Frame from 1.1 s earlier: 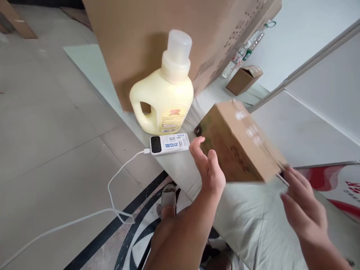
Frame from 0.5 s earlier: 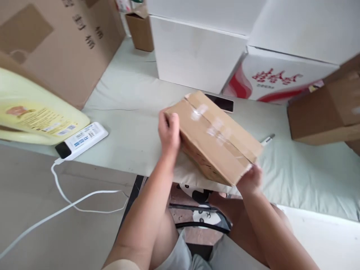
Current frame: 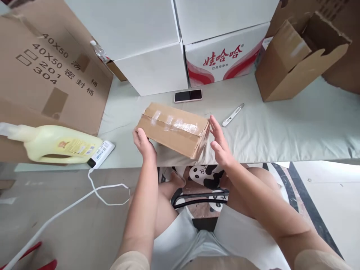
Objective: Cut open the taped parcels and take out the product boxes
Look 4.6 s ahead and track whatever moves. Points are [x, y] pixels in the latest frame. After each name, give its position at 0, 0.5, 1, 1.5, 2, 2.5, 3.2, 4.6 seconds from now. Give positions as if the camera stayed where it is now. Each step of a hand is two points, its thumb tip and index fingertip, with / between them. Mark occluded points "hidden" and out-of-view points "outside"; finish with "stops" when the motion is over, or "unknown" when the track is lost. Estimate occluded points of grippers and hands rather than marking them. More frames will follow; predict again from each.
taped brown cardboard parcel: [173, 131] [195, 133] [199, 132] [202, 133] [200, 133] [198, 132] [195, 130] [196, 129]
silver-white utility knife: [233, 115] [233, 115] [233, 115] [233, 115] [233, 115] [233, 115] [238, 118] [239, 107]
left hand: [139, 127]/[142, 129] [169, 139]/[158, 145] [180, 127]/[169, 114] [179, 131]/[180, 119] [172, 127]/[173, 120] [168, 125]/[174, 120] [169, 121]/[170, 116] [172, 119]/[172, 118]
right hand: [211, 142]/[208, 117] [231, 125]/[227, 103] [240, 127]/[228, 107] [238, 125]/[227, 110] [240, 119]/[228, 119] [226, 128]/[225, 118] [238, 127]/[233, 114] [240, 100]/[227, 114]

